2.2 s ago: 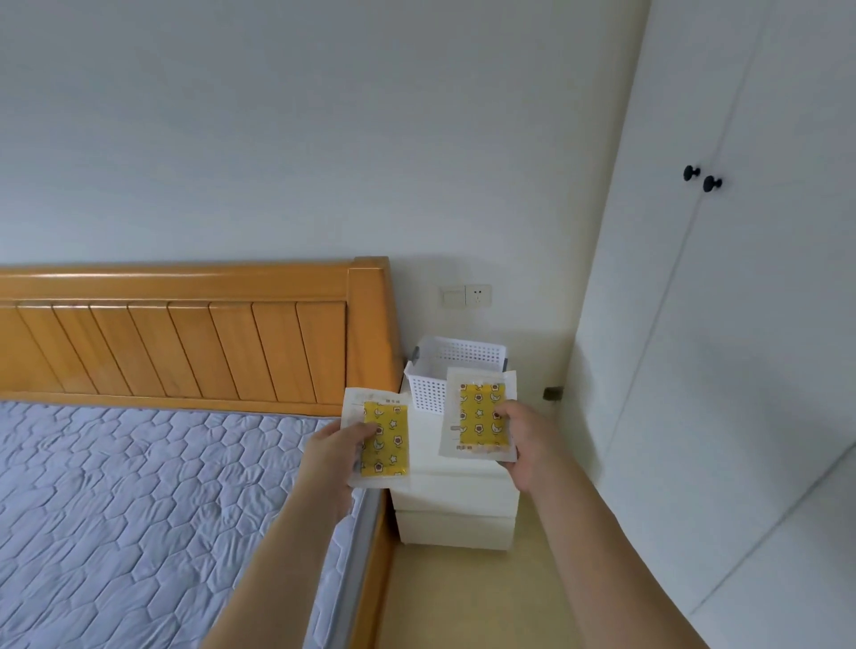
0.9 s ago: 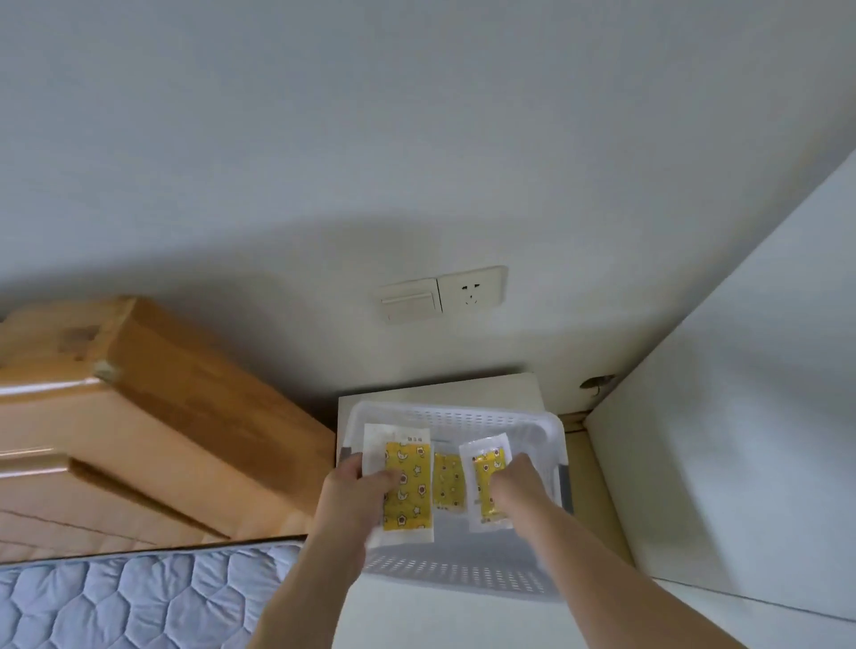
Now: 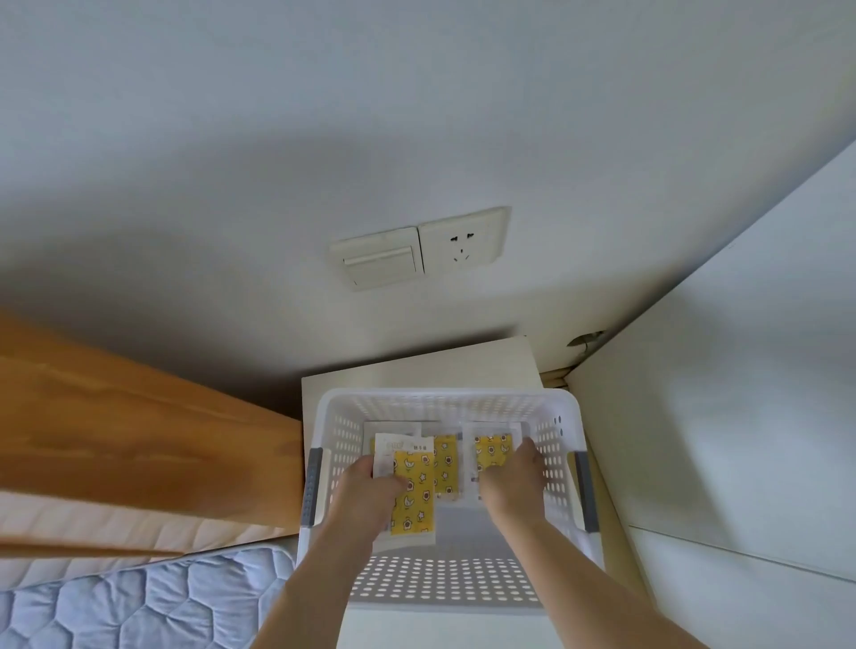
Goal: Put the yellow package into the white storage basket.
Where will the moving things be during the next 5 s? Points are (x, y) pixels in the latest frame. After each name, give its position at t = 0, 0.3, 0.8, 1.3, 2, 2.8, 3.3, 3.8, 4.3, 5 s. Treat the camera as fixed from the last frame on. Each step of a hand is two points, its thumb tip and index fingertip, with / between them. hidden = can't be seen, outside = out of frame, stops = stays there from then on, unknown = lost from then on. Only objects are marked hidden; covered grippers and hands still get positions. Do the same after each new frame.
yellow patterned package: (409, 491) (440, 497) (516, 511) (514, 504) (517, 512) hidden hidden hidden hidden hidden
left hand: (402, 482)/(405, 463) (435, 490)/(439, 474) (505, 501)/(489, 482) (477, 474)/(475, 456) (476, 460)/(468, 433) unknown
right hand: (502, 480)/(527, 441) (539, 490)/(523, 438) (605, 472)/(580, 466) (599, 489)/(572, 473) (597, 491)/(576, 458) unknown

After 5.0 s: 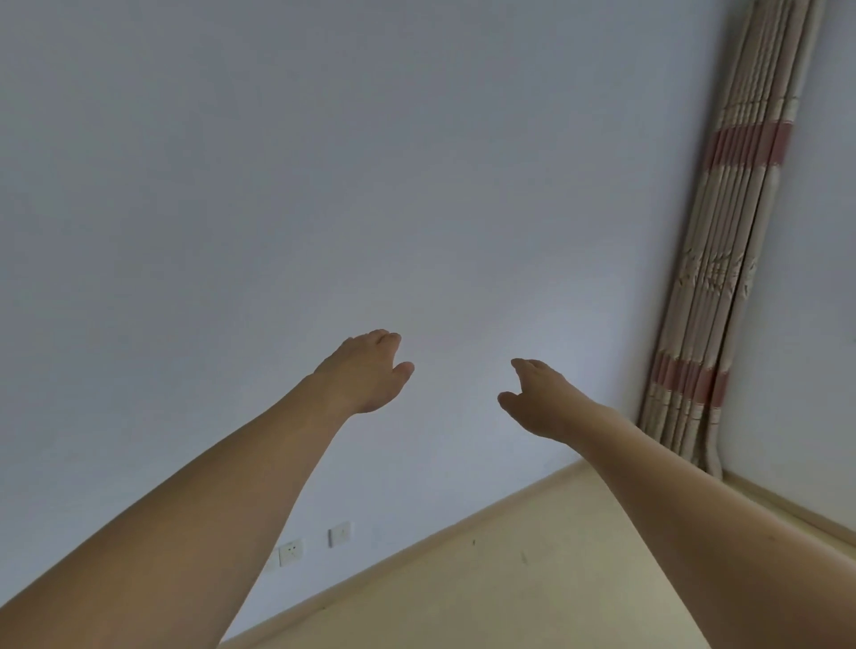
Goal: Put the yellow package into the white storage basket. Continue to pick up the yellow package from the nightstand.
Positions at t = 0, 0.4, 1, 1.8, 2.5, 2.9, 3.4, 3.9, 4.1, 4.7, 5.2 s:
left hand: (408, 360)/(395, 334) (453, 300)/(447, 286) (538, 279)/(537, 272) (706, 269)/(709, 262) (817, 274)/(825, 269) outside outside outside outside outside unknown
right hand: (511, 391)/(518, 374) (512, 323)/(519, 317) (569, 296)/(577, 294) (734, 289)/(748, 288) (839, 291)/outside outside outside outside outside outside unknown

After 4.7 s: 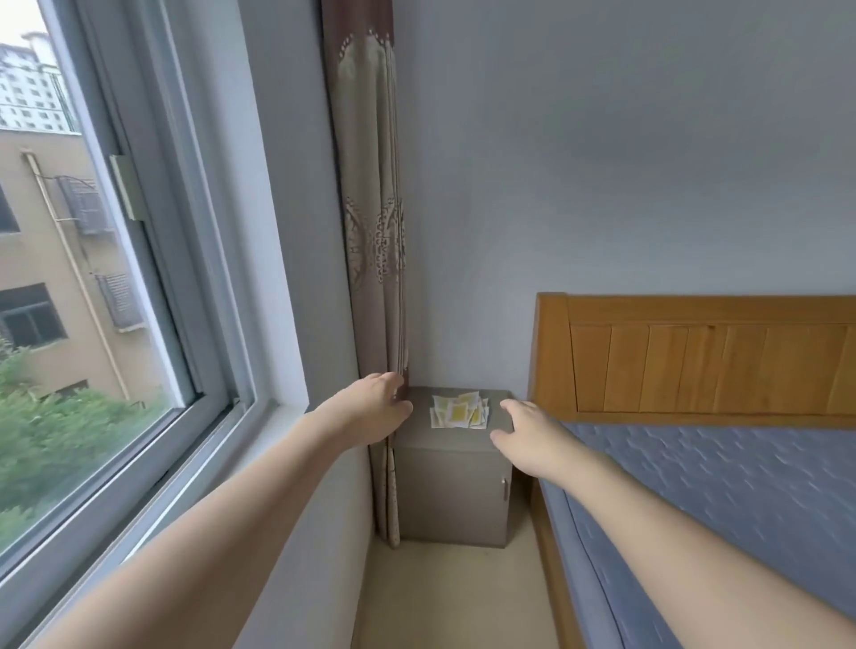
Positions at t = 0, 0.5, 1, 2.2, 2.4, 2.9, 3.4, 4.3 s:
yellow patterned package: hidden (457, 412) (457, 412) (457, 412) (457, 411) (461, 346) (514, 317) (761, 534)
yellow patterned package: hidden (466, 400) (466, 400) (466, 400) (464, 399) (485, 334) (540, 322) (819, 643)
left hand: (404, 401)/(399, 393) (441, 340)/(432, 340) (445, 332)/(440, 335) (452, 402)/(453, 404) (447, 398)/(452, 400) (455, 346)/(456, 344) (504, 311)/(507, 313) (759, 475)/(766, 481)
right hand: (497, 423)/(502, 406) (494, 334)/(500, 328) (480, 325)/(482, 326) (481, 390)/(479, 393) (478, 390)/(475, 391) (489, 326)/(493, 332) (556, 323)/(550, 320) outside

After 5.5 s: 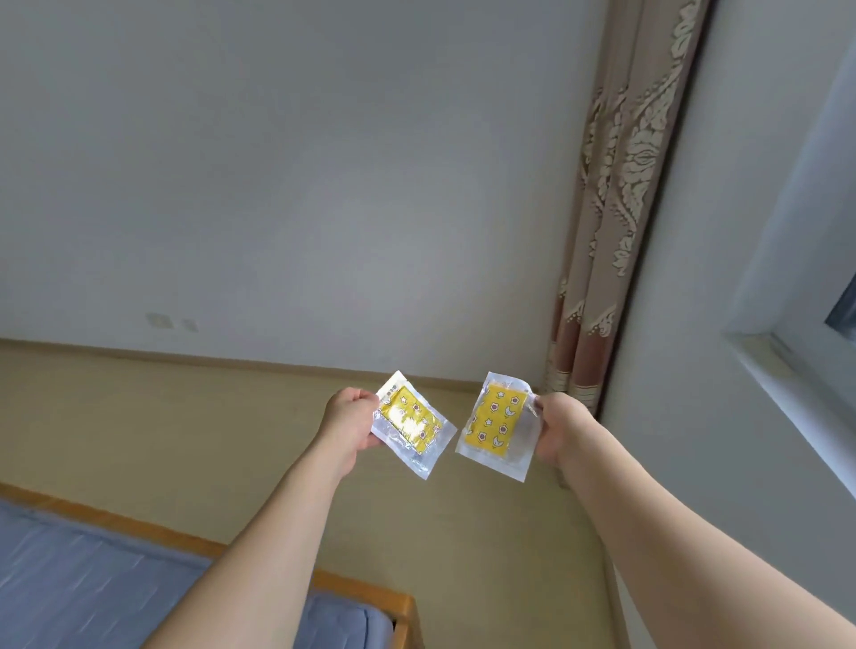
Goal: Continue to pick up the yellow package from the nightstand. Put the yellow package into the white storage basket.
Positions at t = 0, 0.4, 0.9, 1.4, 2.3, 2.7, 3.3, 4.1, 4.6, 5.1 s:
yellow patterned package: (412, 423) (399, 325) (321, 275) (263, 253) (72, 255) outside outside outside outside outside
yellow patterned package: (498, 423) (465, 322) (370, 270) (299, 245) (112, 236) (36, 239) outside outside outside outside
left hand: (372, 402)/(376, 402) (373, 298)/(376, 299) (297, 258)/(301, 254) (244, 236)/(246, 236) (41, 239)/(47, 240) outside outside outside outside outside
right hand: (532, 412)/(518, 407) (485, 303)/(476, 303) (378, 252)/(372, 250) (303, 228)/(300, 233) (104, 218)/(98, 222) (13, 228)/(15, 233) outside outside outside outside

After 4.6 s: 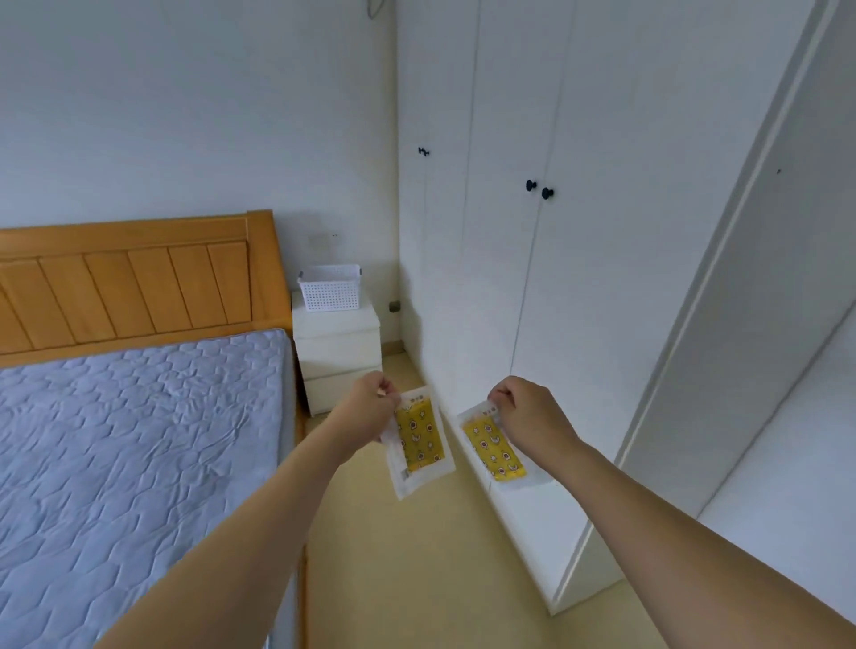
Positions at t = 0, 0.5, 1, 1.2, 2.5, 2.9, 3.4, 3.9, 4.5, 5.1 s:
yellow patterned package: (419, 438) (353, 282) (340, 224) (327, 221) (322, 260) (320, 287) (322, 295) (322, 300) (314, 257) hidden
yellow patterned package: (495, 446) (398, 288) (374, 230) (359, 228) (340, 277) (335, 303) (336, 303) (336, 304) (325, 257) hidden
left hand: (396, 389)/(398, 395) (337, 268)/(340, 270) (325, 220)/(327, 222) (314, 219)/(315, 221) (321, 258)/(324, 259) (318, 284)/(322, 285) (318, 292)/(323, 294) (317, 295)/(321, 296) (306, 249)/(307, 247) (242, 229)/(228, 226)
right hand: (501, 393)/(491, 405) (411, 264)/(407, 272) (382, 216)/(378, 220) (365, 215)/(362, 219) (347, 268)/(343, 269) (343, 292)/(341, 294) (345, 293)/(342, 294) (344, 293)/(342, 295) (325, 247)/(325, 248) (264, 229)/(260, 230)

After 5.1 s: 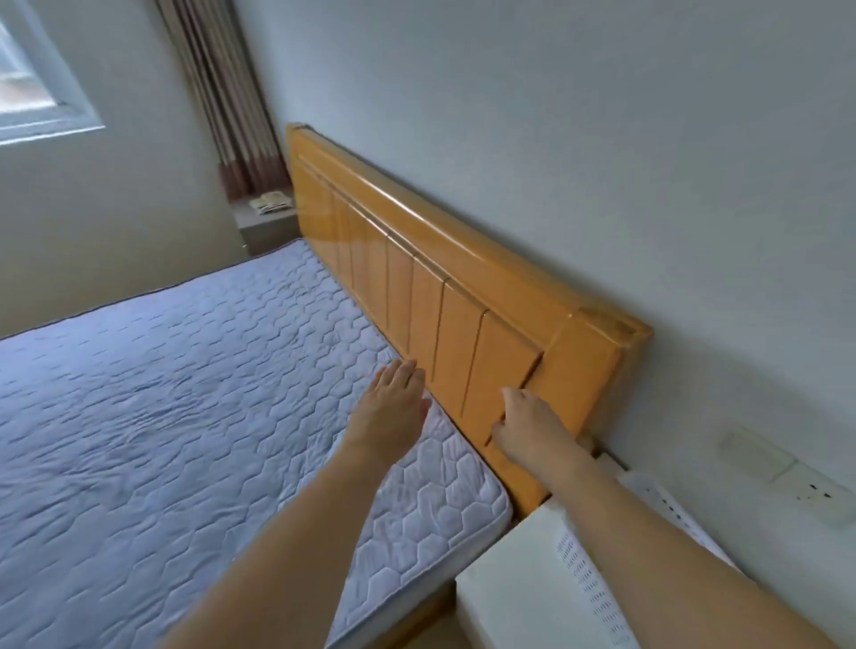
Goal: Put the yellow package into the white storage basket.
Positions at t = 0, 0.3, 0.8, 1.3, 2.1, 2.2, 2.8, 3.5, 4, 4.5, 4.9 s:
left hand: (428, 395)/(420, 362) (68, 476)/(47, 433) unknown
right hand: (499, 417)/(504, 402) (195, 457)/(210, 420) unknown

